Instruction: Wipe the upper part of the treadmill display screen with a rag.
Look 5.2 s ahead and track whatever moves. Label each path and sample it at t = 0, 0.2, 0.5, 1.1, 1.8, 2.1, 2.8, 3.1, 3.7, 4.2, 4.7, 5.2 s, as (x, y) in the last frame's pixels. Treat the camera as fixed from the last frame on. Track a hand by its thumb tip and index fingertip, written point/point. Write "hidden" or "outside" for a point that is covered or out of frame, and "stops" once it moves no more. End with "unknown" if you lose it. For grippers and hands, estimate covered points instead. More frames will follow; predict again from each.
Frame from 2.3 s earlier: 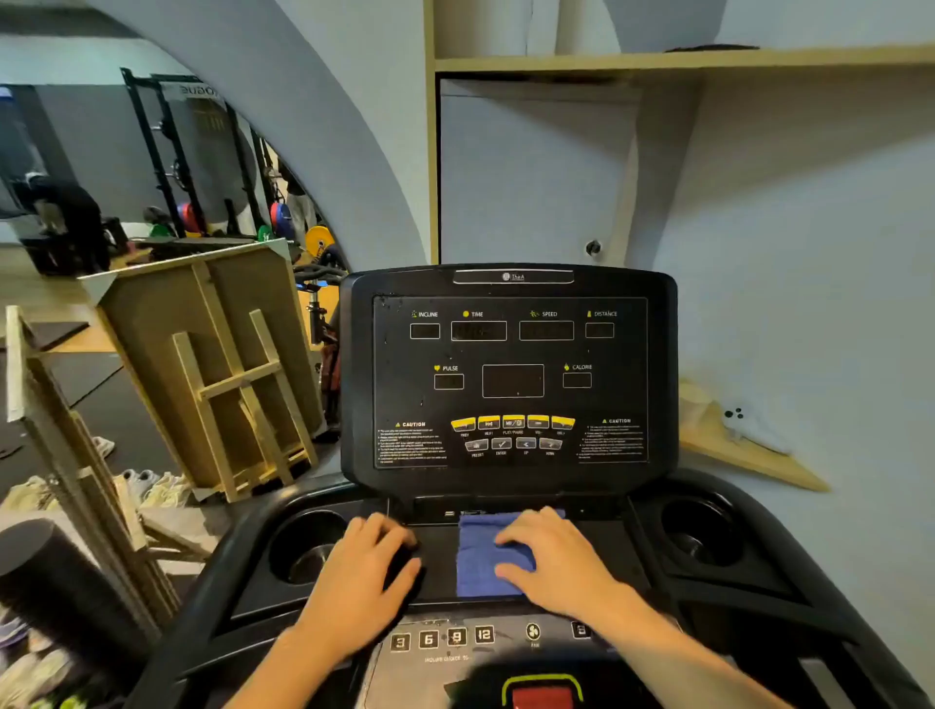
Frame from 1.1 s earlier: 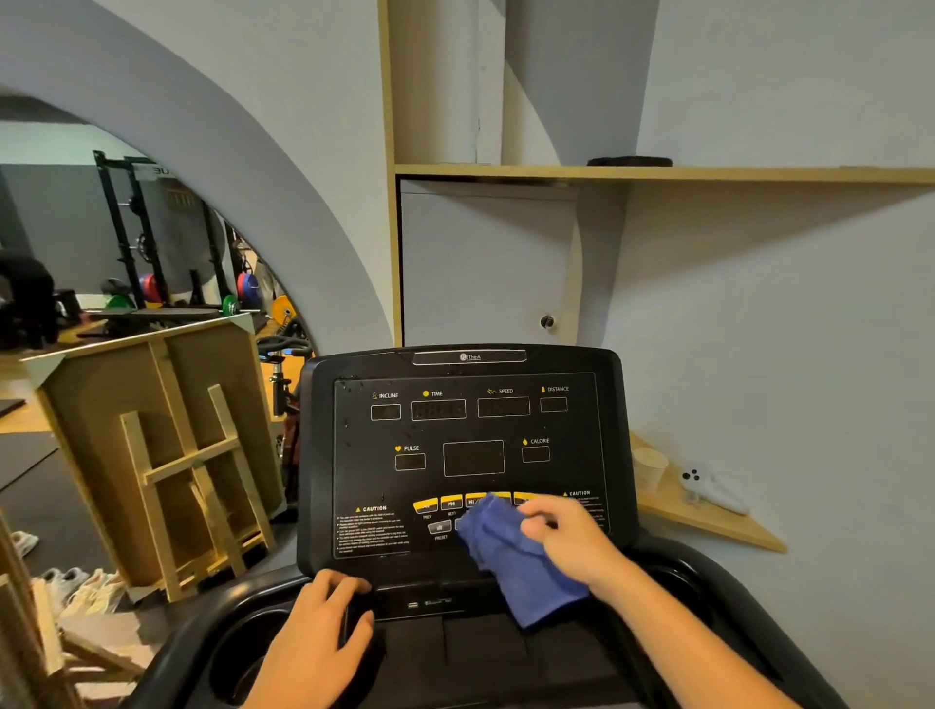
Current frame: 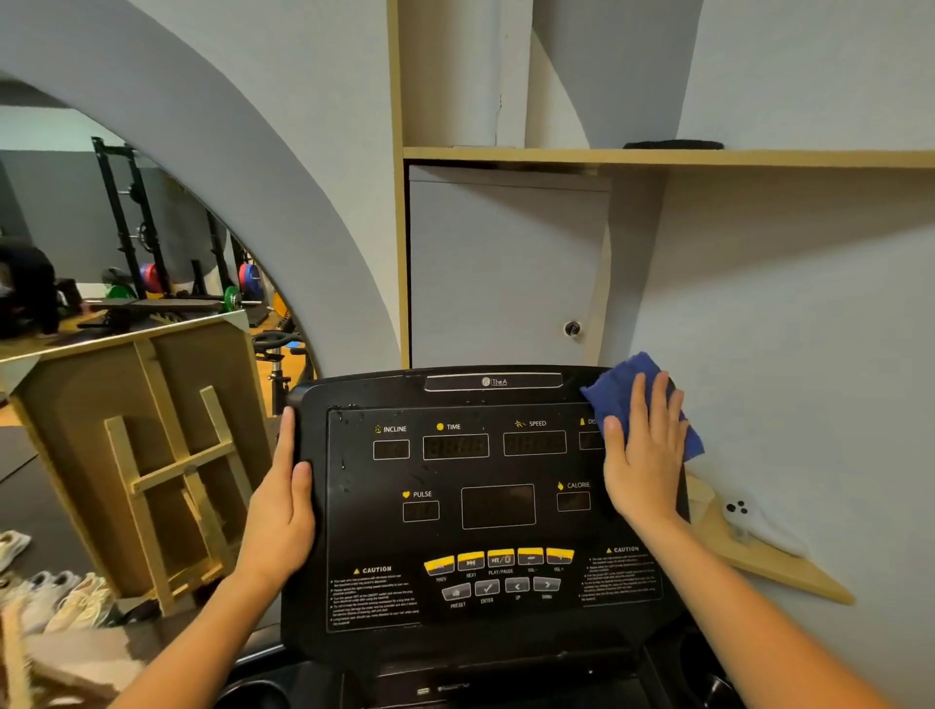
blue rag: (640, 408) (633, 407) (586, 401) (458, 396) (395, 396) (370, 398) (342, 409) (332, 418) (334, 496) (329, 577) (338, 590) (373, 609)
left hand: (308, 463)/(289, 413) (305, 464)/(288, 415) (301, 465)/(286, 416) (302, 464)/(286, 418) (302, 464)/(287, 418) (301, 464)/(283, 418) (252, 474)/(233, 436) (245, 474)/(226, 436) (254, 434)/(247, 388) (332, 378)/(344, 358) (330, 379)/(337, 382) (330, 380)/(336, 383)
right hand: (614, 414)/(643, 379) (602, 413)/(635, 379) (550, 404)/(584, 366) (419, 402)/(446, 355) (352, 406)/(376, 354) (331, 412)/(348, 358) (305, 440)/(314, 379) (301, 458)/(305, 397) (287, 555)/(285, 488) (300, 633)/(289, 558) (316, 645)/(298, 574) (362, 657)/(337, 592)

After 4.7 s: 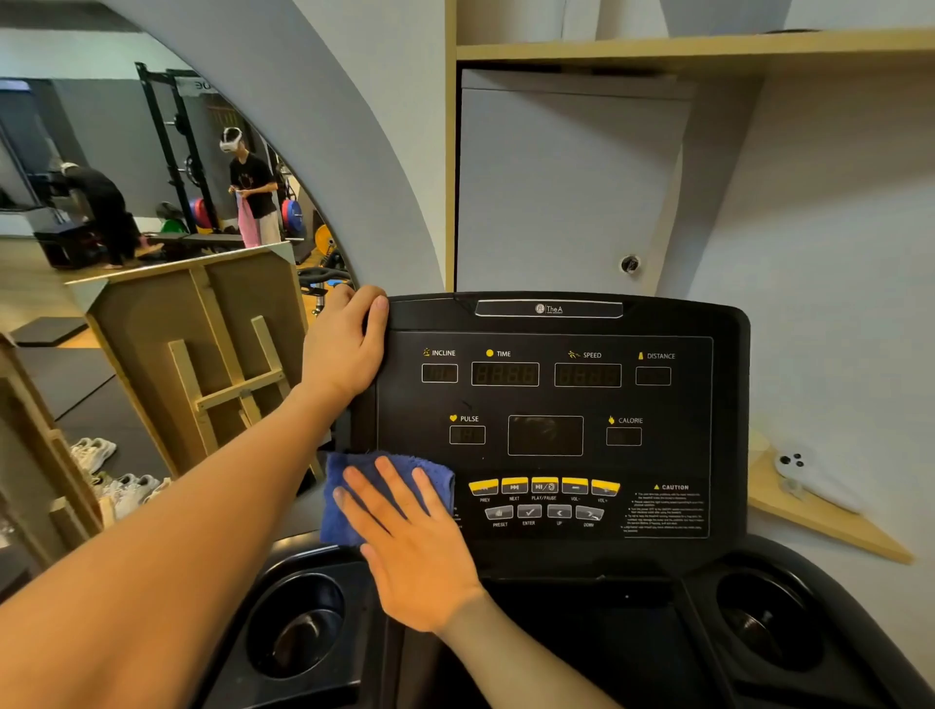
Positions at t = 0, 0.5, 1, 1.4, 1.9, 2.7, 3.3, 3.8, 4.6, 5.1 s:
blue rag: (387, 500) (420, 520) (463, 534) (517, 538) (578, 543) (664, 535) (689, 462) (669, 370) (580, 397) (629, 464)
right hand: (367, 546)/(350, 482) (409, 561)/(387, 501) (454, 576)/(430, 519) (513, 581)/(488, 525) (576, 587)/(554, 527) (661, 574)/(645, 517) (677, 488)/(680, 433) (650, 392)/(663, 344) (554, 428)/(559, 374) (614, 491)/(607, 438)

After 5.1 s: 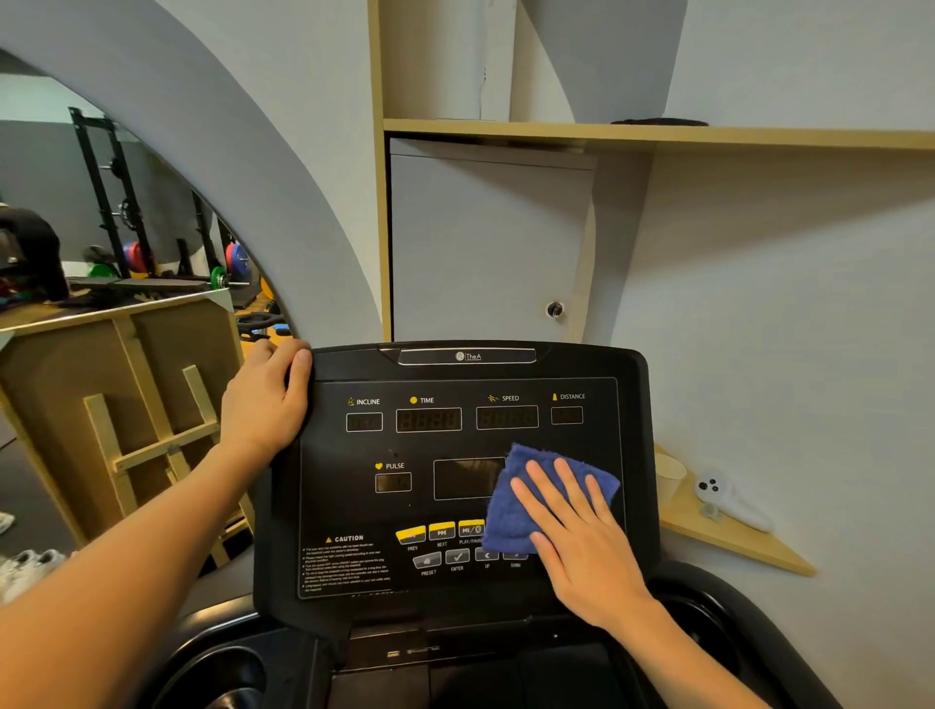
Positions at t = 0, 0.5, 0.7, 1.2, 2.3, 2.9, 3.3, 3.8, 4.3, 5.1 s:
blue rag: (549, 501) (551, 436) (515, 409) (427, 432) (513, 472) (415, 369) (318, 399) (338, 487) (329, 465) (411, 590)
left hand: (303, 350)/(310, 357) (302, 351)/(309, 356) (302, 352)/(310, 356) (301, 351)/(309, 354) (293, 477)/(261, 427) (282, 520)/(250, 477) (271, 552)/(242, 504) (257, 604)/(260, 562) (225, 652)/(227, 597) (277, 535)/(265, 475)
right hand: (537, 529)/(528, 477) (530, 460)/(537, 411) (491, 431)/(503, 384) (403, 469)/(402, 414) (496, 505)/(493, 453) (389, 390)/(393, 340) (295, 440)/(280, 381) (332, 520)/(305, 468) (313, 516)/(287, 450) (410, 646)/(377, 589)

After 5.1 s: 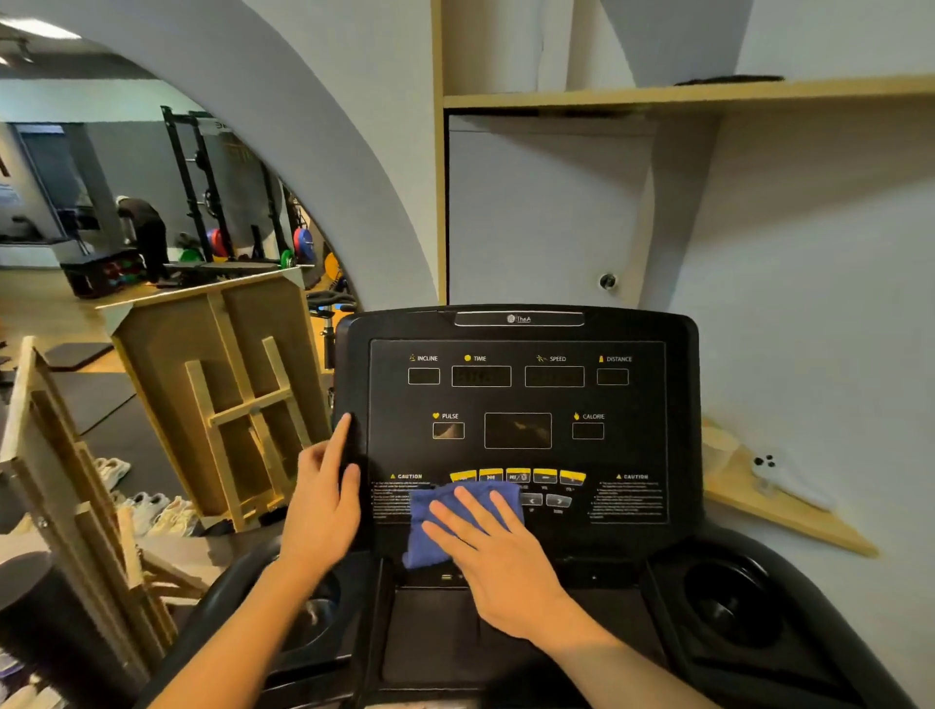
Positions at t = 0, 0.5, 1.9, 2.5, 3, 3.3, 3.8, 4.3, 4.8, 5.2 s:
blue rag: (463, 525) (551, 528) (654, 421) (636, 338) (575, 336) (540, 336) (474, 336) (422, 340) (411, 377) (417, 433)
left hand: (352, 465)/(343, 415) (372, 448)/(350, 401) (371, 450)/(353, 405) (374, 451)/(352, 405) (372, 450)/(348, 406) (371, 449)/(347, 406) (373, 450)/(347, 406) (372, 449)/(346, 407) (365, 452)/(350, 408) (361, 451)/(349, 411)
right hand: (462, 571)/(434, 520) (554, 568)/(526, 517) (637, 441)/(644, 397) (606, 352)/(624, 309) (547, 345)/(563, 300) (509, 345)/(524, 299) (445, 349)/(454, 300) (396, 370)/(397, 316) (385, 417)/(381, 362) (395, 474)/(387, 417)

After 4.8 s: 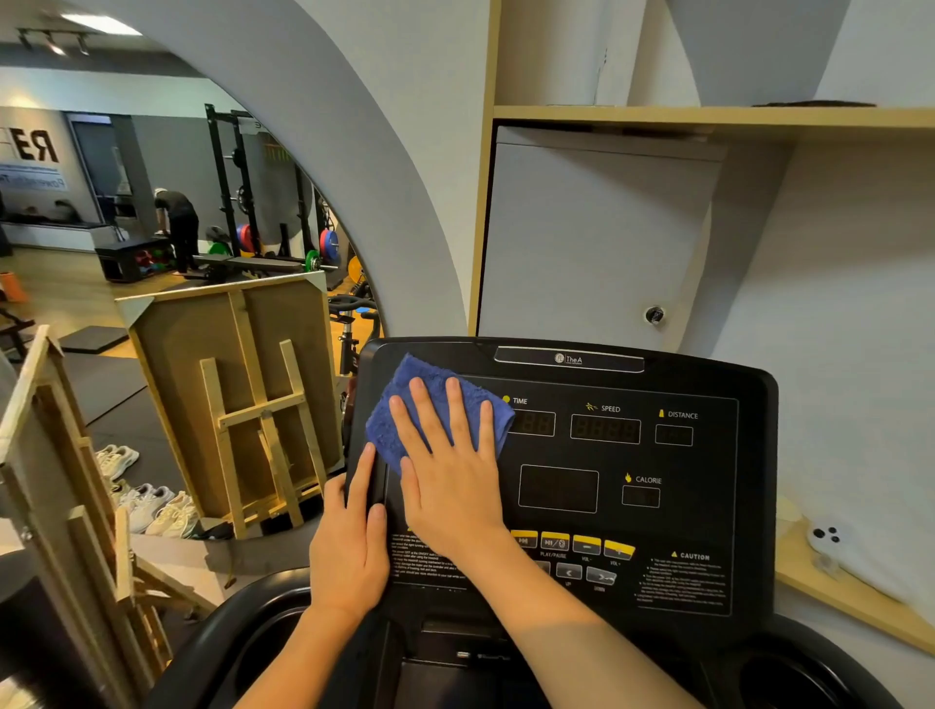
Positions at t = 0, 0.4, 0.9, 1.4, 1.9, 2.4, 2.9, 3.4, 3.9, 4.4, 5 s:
blue rag: (440, 417) (441, 482) (485, 524) (574, 541) (628, 513) (602, 420) (512, 456) (535, 552) (690, 590) (805, 690) outside
left hand: (381, 501)/(368, 448) (376, 499)/(366, 450) (377, 504)/(365, 448) (383, 503)/(364, 448) (383, 506)/(365, 449) (386, 506)/(366, 448) (386, 505)/(367, 447) (391, 509)/(369, 449) (368, 615)/(353, 553) outside/(345, 671) outside
right hand: (406, 460)/(407, 397) (413, 528)/(409, 461) (466, 567)/(465, 501) (554, 577)/(553, 515) (598, 543)/(610, 480) (568, 448)/(584, 396) (490, 499)/(484, 439) (544, 597)/(501, 555) (702, 634)/(677, 584) (826, 659)/(811, 652) outside

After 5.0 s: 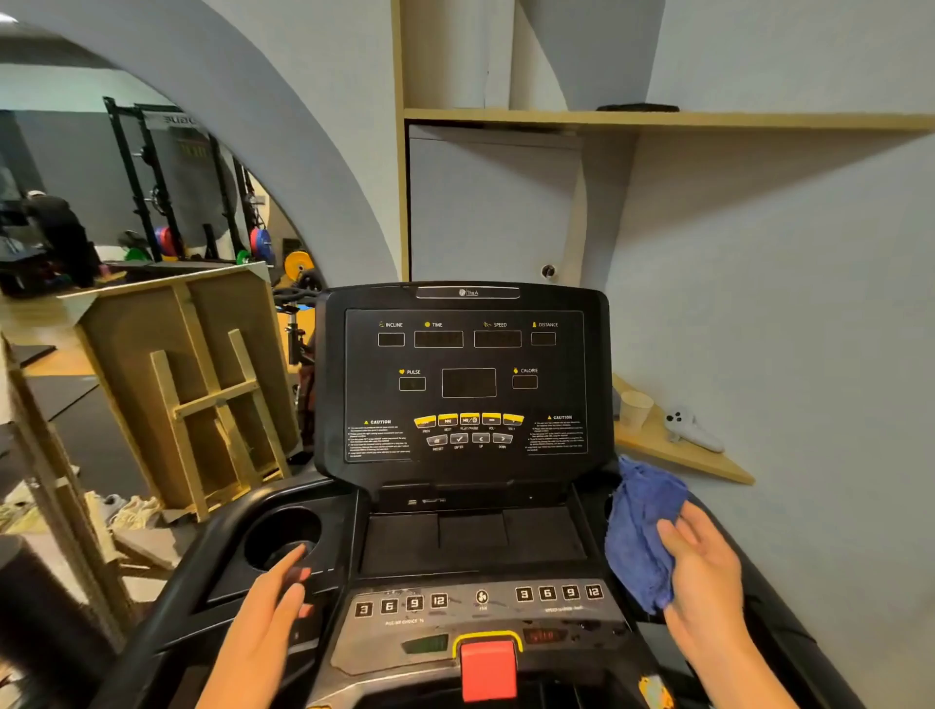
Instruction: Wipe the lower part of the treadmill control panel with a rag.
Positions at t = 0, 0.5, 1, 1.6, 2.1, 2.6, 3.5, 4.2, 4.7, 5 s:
blue rag: (644, 532) (674, 574) (716, 610) (625, 656) (593, 610) (569, 620) (579, 600) (539, 635) (521, 603) (447, 607)
left hand: (303, 586)/(305, 546) (323, 633)/(325, 587) (335, 667)/(337, 614) (343, 683)/(329, 627) (340, 684)/(328, 633) (337, 679)/(327, 636) outside outside outside outside
right hand: (658, 516)/(653, 508) (692, 564)/(679, 538) (732, 593)/(722, 571) (611, 690)/(609, 638) (578, 617)/(591, 567) (531, 635)/(531, 576) (549, 594)/(550, 556) (512, 656)/(493, 602) (476, 606)/(480, 558) (406, 619)/(407, 559)

